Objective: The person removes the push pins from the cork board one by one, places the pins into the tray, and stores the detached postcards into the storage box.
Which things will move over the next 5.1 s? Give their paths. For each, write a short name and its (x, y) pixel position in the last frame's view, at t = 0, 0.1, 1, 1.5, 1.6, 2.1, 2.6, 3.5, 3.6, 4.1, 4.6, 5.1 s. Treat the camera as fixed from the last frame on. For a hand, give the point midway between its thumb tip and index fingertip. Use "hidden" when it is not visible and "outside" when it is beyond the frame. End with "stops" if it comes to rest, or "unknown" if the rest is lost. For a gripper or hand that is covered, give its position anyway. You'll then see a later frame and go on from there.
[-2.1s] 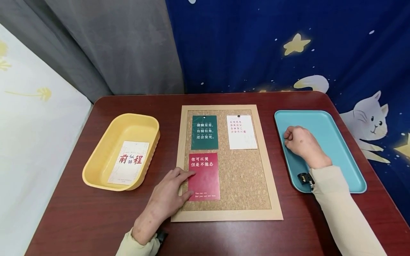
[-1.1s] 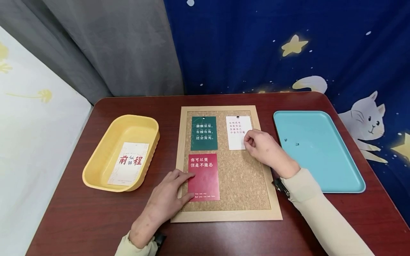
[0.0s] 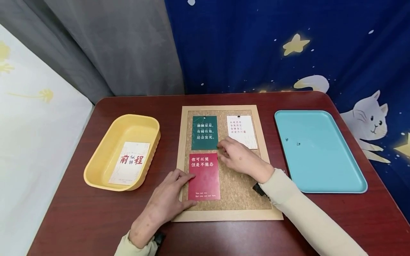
red postcard with white text: (204, 176) (204, 176) (204, 176) (204, 176) (204, 175) (202, 167) (196, 164) (177, 158) (175, 157) (167, 156) (156, 154) (146, 152)
left hand: (192, 191) (192, 191) (191, 189) (189, 183) (188, 182) (183, 179) (180, 177) (156, 167) (154, 167) (144, 165) (132, 164) (122, 162)
right hand: (215, 151) (214, 151) (212, 156) (213, 154) (214, 153) (215, 148) (210, 145) (192, 137) (191, 137) (184, 135) (174, 133) (164, 133)

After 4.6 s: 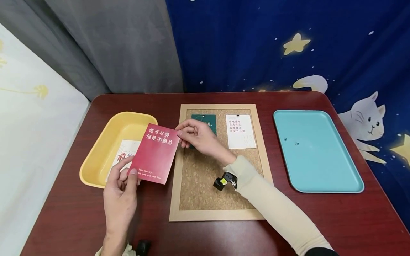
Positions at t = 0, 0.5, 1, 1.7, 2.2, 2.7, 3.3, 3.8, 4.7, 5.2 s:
red postcard with white text: (155, 154) (144, 151) (136, 150) (130, 150) (127, 150) (126, 148) (125, 149) (127, 151) (131, 153) (132, 152)
left hand: (130, 164) (119, 161) (110, 159) (106, 158) (104, 158) (103, 157) (106, 160) (111, 164) (113, 162) (117, 153)
right hand: (173, 132) (162, 132) (156, 132) (147, 132) (143, 133) (141, 132) (140, 134) (142, 138) (140, 135) (152, 125)

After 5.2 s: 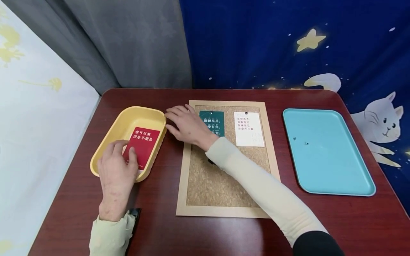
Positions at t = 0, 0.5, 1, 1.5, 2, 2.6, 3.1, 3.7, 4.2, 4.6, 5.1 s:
left hand: (126, 148) (142, 140) (175, 143) (190, 145) (202, 148) (209, 151) (221, 147) (229, 144) (232, 143) (234, 144) (237, 142)
right hand: (161, 121) (184, 120) (208, 116) (225, 116) (237, 118) (241, 115) (243, 112) stops

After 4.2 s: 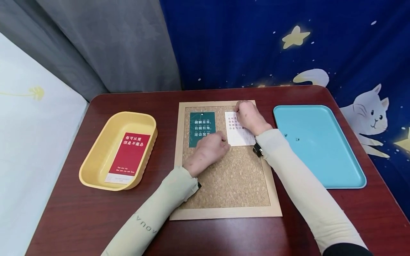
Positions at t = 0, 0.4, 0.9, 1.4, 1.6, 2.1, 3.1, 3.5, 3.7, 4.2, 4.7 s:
small metal push pin: (236, 112) (237, 112) (237, 112) (236, 111) (237, 111) (237, 112) (238, 111) (238, 110) (239, 111) (243, 110) (253, 112)
right hand: (233, 111) (234, 110) (234, 111) (234, 111) (235, 111) (233, 113) (235, 112) (235, 110) (236, 111) (240, 111) (251, 113)

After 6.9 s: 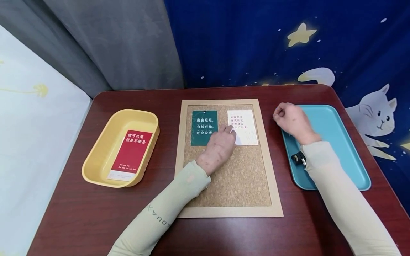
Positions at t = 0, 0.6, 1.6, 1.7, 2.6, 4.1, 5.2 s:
white postcard with small red text: (243, 127) (243, 127) (243, 128) (243, 128) (243, 128) (221, 121) (196, 126)
left hand: (231, 142) (230, 143) (231, 142) (231, 142) (230, 139) (202, 121) (174, 128)
right hand: (272, 115) (251, 114) (246, 113) (245, 113) (249, 110) (235, 108) (212, 112)

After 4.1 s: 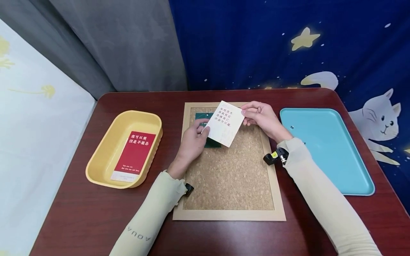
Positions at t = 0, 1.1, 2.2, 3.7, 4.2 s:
white postcard with small red text: (224, 124) (200, 128) (170, 133) (146, 142) (141, 143)
left hand: (205, 123) (178, 130) (146, 136) (121, 148) (116, 151)
right hand: (238, 110) (215, 114) (188, 120) (165, 130) (158, 131)

